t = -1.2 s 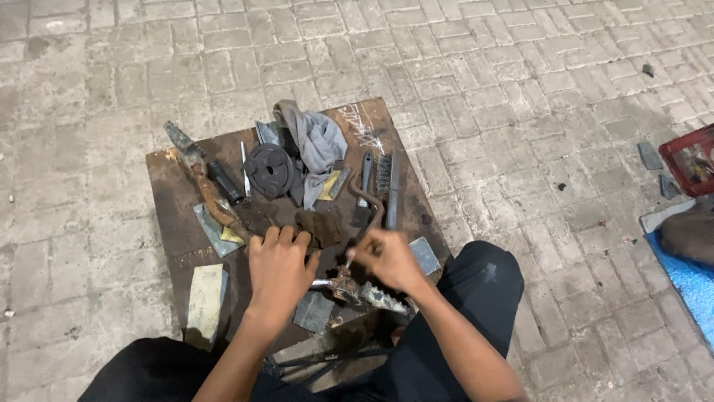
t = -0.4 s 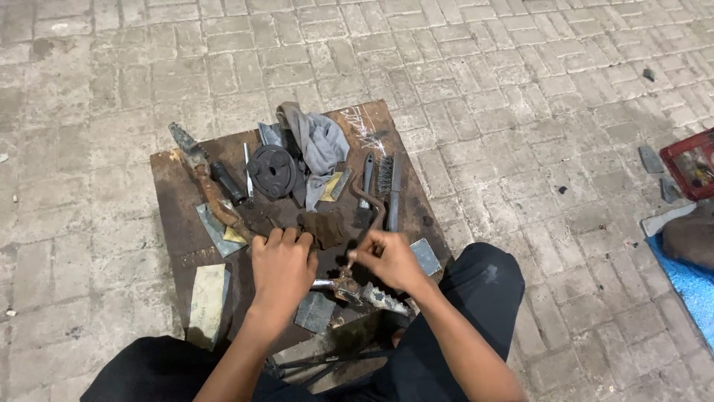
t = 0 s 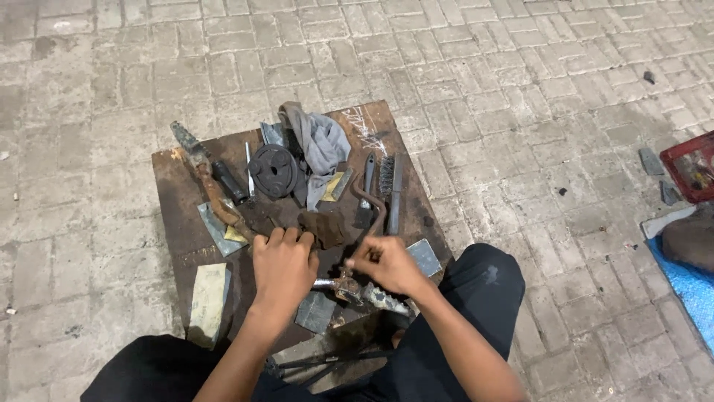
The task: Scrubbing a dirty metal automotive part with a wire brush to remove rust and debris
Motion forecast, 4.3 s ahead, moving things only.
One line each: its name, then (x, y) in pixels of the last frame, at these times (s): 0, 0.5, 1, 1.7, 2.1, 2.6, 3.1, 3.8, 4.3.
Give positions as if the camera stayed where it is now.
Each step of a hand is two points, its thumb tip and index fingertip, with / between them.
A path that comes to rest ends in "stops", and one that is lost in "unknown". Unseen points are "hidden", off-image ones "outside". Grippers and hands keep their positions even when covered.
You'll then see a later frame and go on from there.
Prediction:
right hand: (351, 266)/(357, 264) (353, 264)/(358, 260) (358, 260)/(361, 252) (359, 262)/(361, 260) (357, 264)/(357, 261) (361, 260)/(360, 256) (358, 262)/(352, 258) (361, 257)/(349, 252) (362, 256)/(350, 252)

